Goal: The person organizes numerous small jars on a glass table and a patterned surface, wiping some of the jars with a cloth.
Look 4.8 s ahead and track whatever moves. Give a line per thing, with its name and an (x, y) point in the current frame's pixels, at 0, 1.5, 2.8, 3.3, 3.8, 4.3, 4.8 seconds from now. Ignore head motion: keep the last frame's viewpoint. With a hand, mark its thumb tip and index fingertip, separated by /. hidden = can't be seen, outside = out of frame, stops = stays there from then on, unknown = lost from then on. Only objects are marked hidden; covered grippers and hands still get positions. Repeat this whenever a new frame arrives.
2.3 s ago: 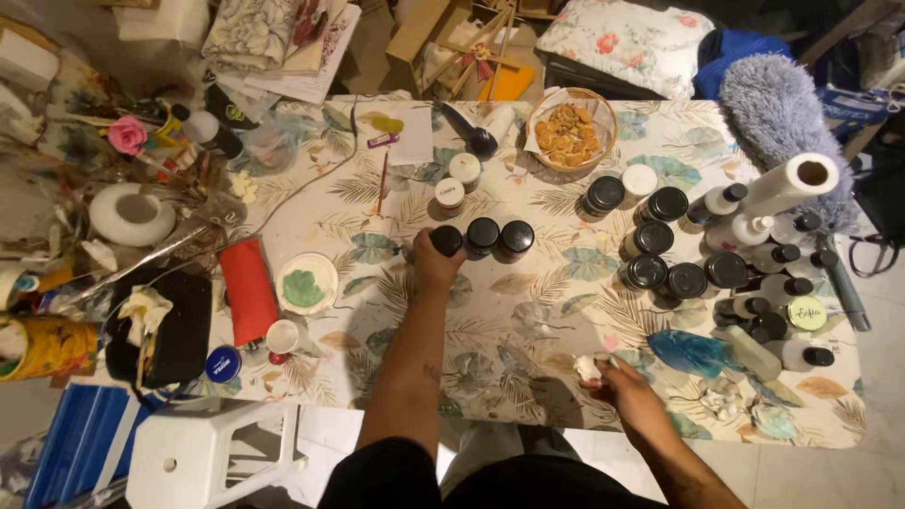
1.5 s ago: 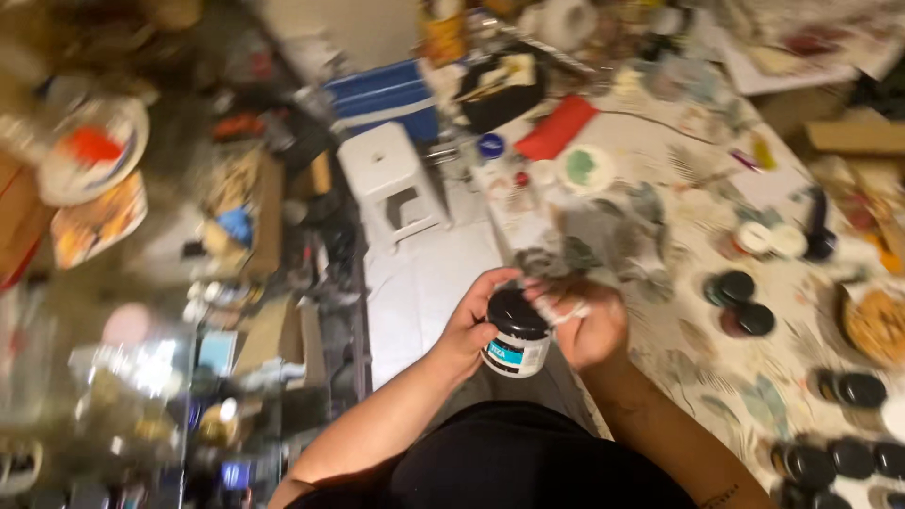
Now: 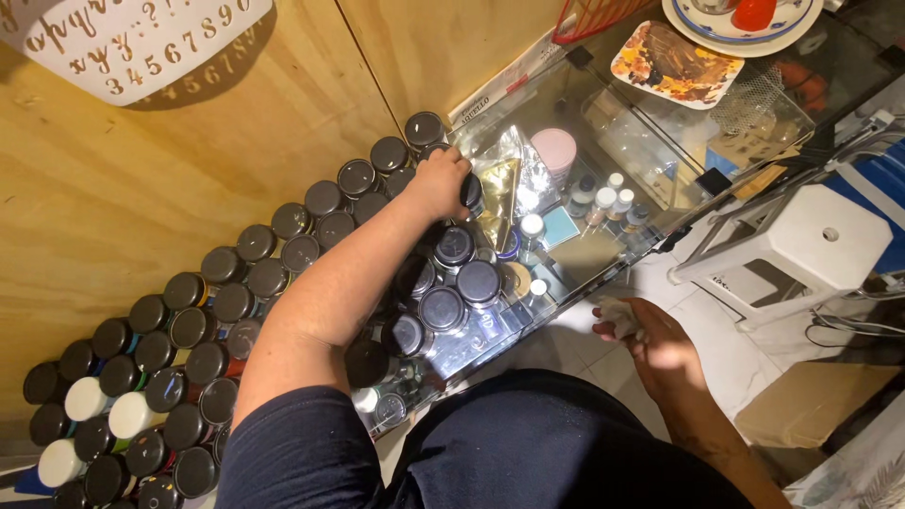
black-lidded white jar with teal label: (464, 191) hidden hidden hidden hidden (481, 201) (481, 201)
black-lidded dark jar with teal label: outside outside outside outside outside outside (800, 444)
small white wiping cloth: (617, 318) outside outside outside outside outside (838, 460)
left hand: (465, 214)/(465, 172) outside outside outside outside outside outside/(837, 378)
right hand: (634, 298)/(613, 297) outside outside outside outside outside (834, 473)/(847, 412)

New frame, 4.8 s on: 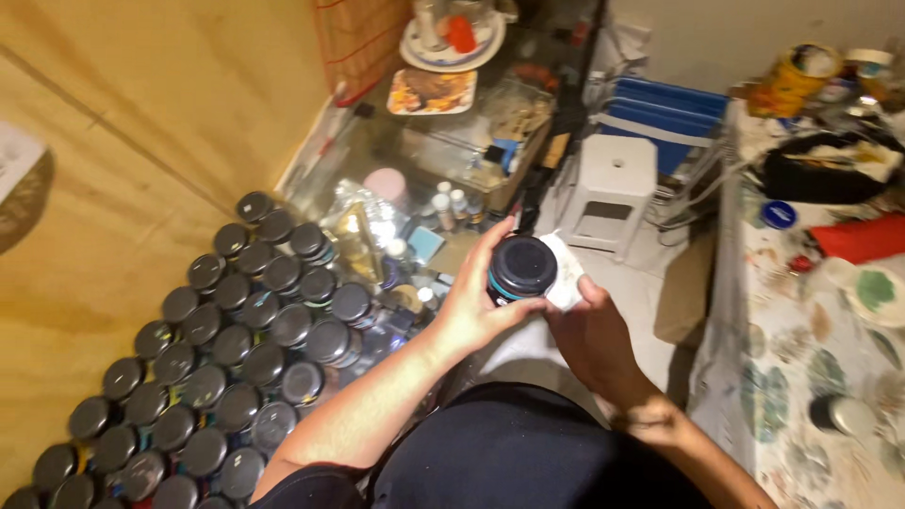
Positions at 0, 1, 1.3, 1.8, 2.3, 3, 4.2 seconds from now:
black-lidded dark jar with teal label: (522, 270) (353, 252) (346, 261) stops
small white wiping cloth: (563, 273) (502, 299) (501, 304) (467, 319) stops
left hand: (543, 307)/(506, 216) (356, 274)/(347, 232) (352, 245)/(329, 212) (283, 224)/(290, 213) (279, 219)/(288, 210) (281, 248)/(288, 211) (328, 266)/(348, 221)
right hand: (559, 280)/(556, 243) (521, 301)/(504, 292) (514, 305)/(500, 296) (487, 316)/(470, 318) (482, 321)/(463, 325) stops

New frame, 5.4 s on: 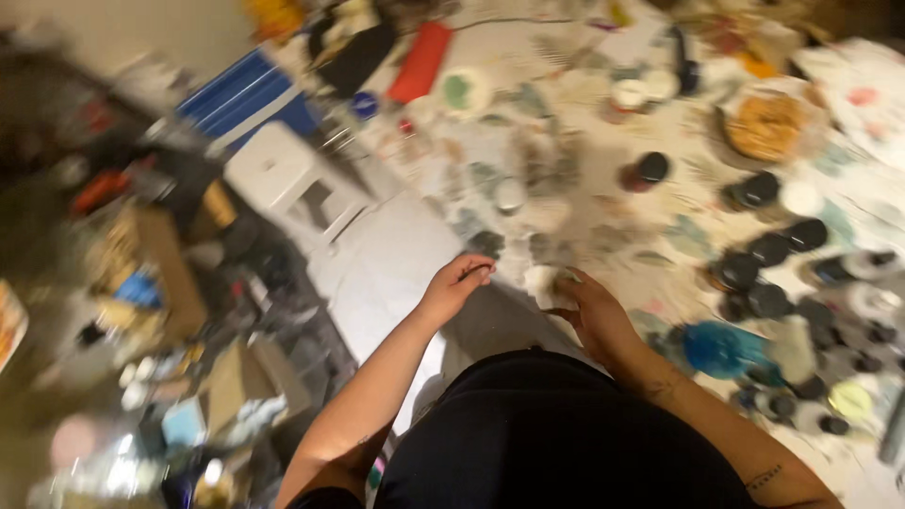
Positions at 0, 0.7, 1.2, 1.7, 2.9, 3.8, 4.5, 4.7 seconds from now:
black-lidded dark red jar: (646, 171) (674, 155) (695, 129) (499, 281) outside outside stops
small white wiping cloth: (552, 287) (714, 294) (730, 160) (505, 267) (227, 450) (264, 397) (480, 275) (564, 273)
left hand: (484, 270)/(492, 261) (650, 201)/(643, 152) (656, 194)/(661, 124) (531, 306)/(485, 217) outside (217, 472)/(203, 446) (439, 337)/(433, 314) (486, 274)/(480, 257)
right hand: (558, 278)/(562, 265) (727, 300)/(728, 297) (721, 174)/(732, 145) (524, 286)/(504, 273) (212, 414)/(222, 443) (258, 375)/(254, 386) (478, 270)/(479, 260) (580, 261)/(575, 257)

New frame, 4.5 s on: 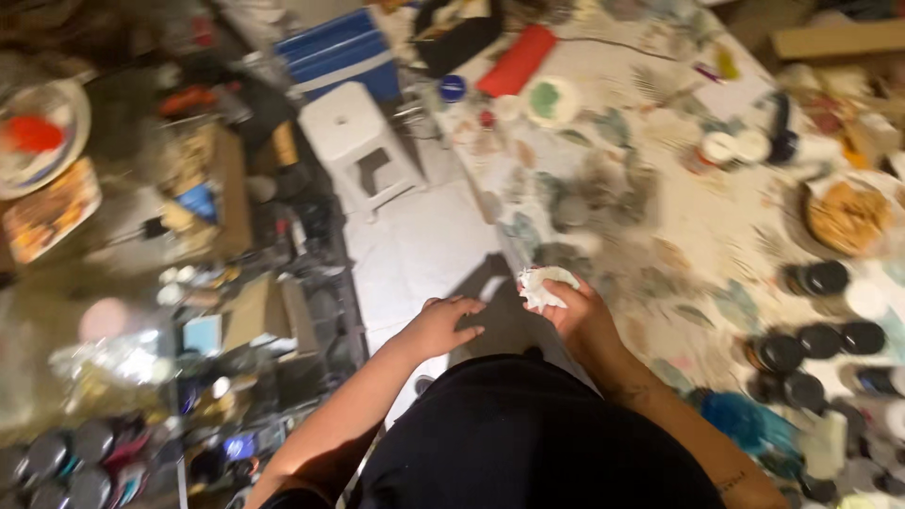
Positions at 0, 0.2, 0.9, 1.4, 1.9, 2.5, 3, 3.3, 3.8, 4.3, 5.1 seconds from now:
white-lidded jar with black and purple label: (570, 212) (570, 212) (574, 208) (481, 286) (286, 319) outside outside outside outside outside outside
small white wiping cloth: (544, 286) (623, 308) (676, 289) (478, 255) (247, 287) (211, 318) (230, 318) (231, 322) (223, 337) (216, 314) (637, 310)
left hand: (481, 332)/(480, 309) (536, 286)/(535, 267) (579, 215)/(567, 184) (449, 269)/(485, 253) (233, 320)/(275, 312) outside outside outside outside (70, 367)/(92, 361) (535, 253)/(545, 246)
right hand: (545, 281)/(547, 271) (643, 301)/(637, 296) (692, 289)/(685, 277) (482, 307)/(453, 242) (251, 283)/(250, 285) (220, 319)/(205, 318) (238, 320)/(225, 320) (237, 325)/(225, 322) (220, 320)/(217, 333) (215, 312)/(207, 299) (646, 299)/(647, 299)

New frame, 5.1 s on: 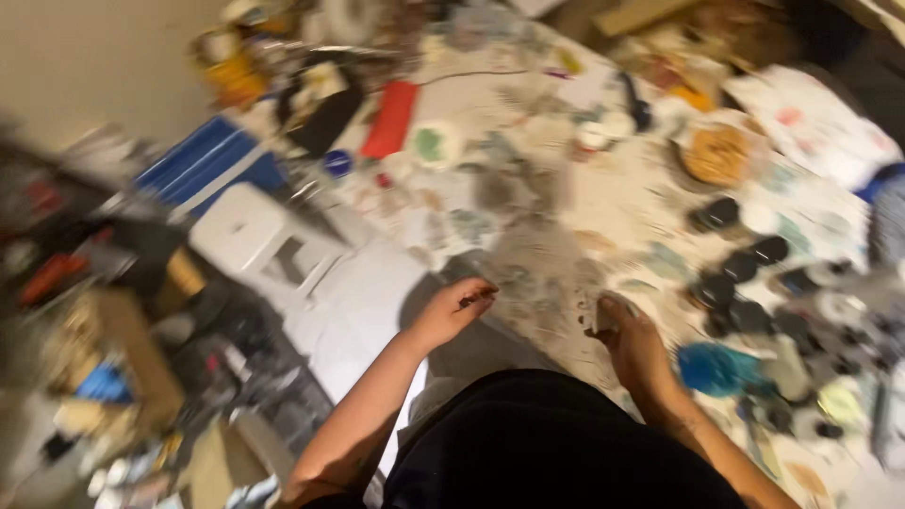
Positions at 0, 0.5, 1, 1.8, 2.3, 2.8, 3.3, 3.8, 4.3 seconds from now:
orange paint jar with white lid: (591, 137) (591, 137) (590, 142) (601, 191) (577, 295) (421, 356) outside outside (104, 498)
small white wiping cloth: (600, 311) (662, 322) (673, 296) (702, 228) (593, 254) (402, 317) outside outside (19, 473)
left hand: (491, 299)/(498, 288) (574, 170)/(577, 171) (595, 162)/(584, 123) (588, 163)/(621, 185) (570, 251)/(586, 255) (386, 342)/(406, 304) outside/(93, 508) outside outside/(105, 445)
right hand: (603, 299)/(603, 298) (689, 320)/(677, 325) (701, 299)/(682, 303) (728, 226)/(716, 220) (585, 265)/(565, 244) (418, 322)/(420, 318) outside outside (17, 428)/(47, 457)

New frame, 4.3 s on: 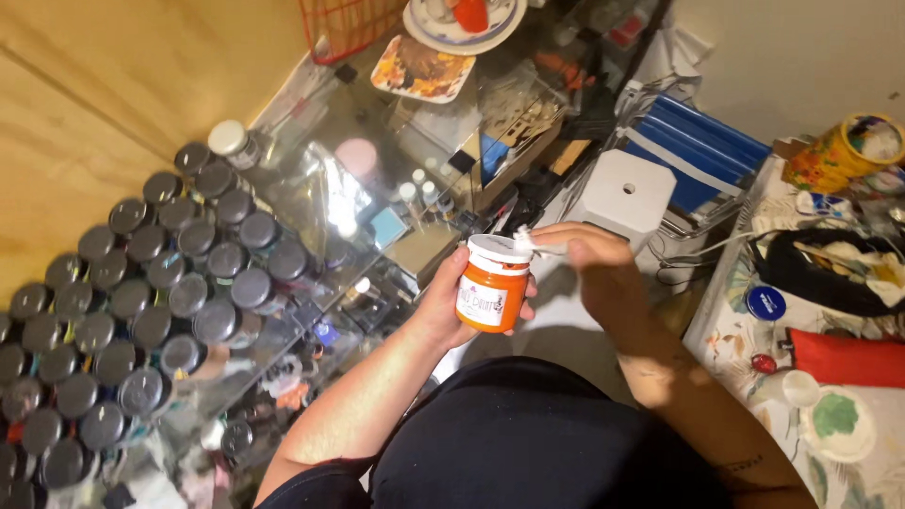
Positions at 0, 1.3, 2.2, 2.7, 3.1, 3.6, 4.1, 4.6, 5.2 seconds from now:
orange paint jar with white lid: (492, 284) (250, 131) (242, 158) (242, 158) hidden hidden hidden hidden hidden
small white wiping cloth: (529, 240) (456, 265) (431, 252) (522, 302) (703, 452) outside outside outside outside
left hand: (459, 246)/(529, 264) (267, 150)/(242, 117) (288, 164)/(283, 130) (517, 294)/(518, 284) (702, 439)/(697, 435) outside outside outside outside
right hand: (578, 240)/(535, 246) (466, 271)/(456, 259) (440, 244)/(435, 243) (535, 307)/(530, 289) (724, 472)/(739, 467) outside outside outside outside

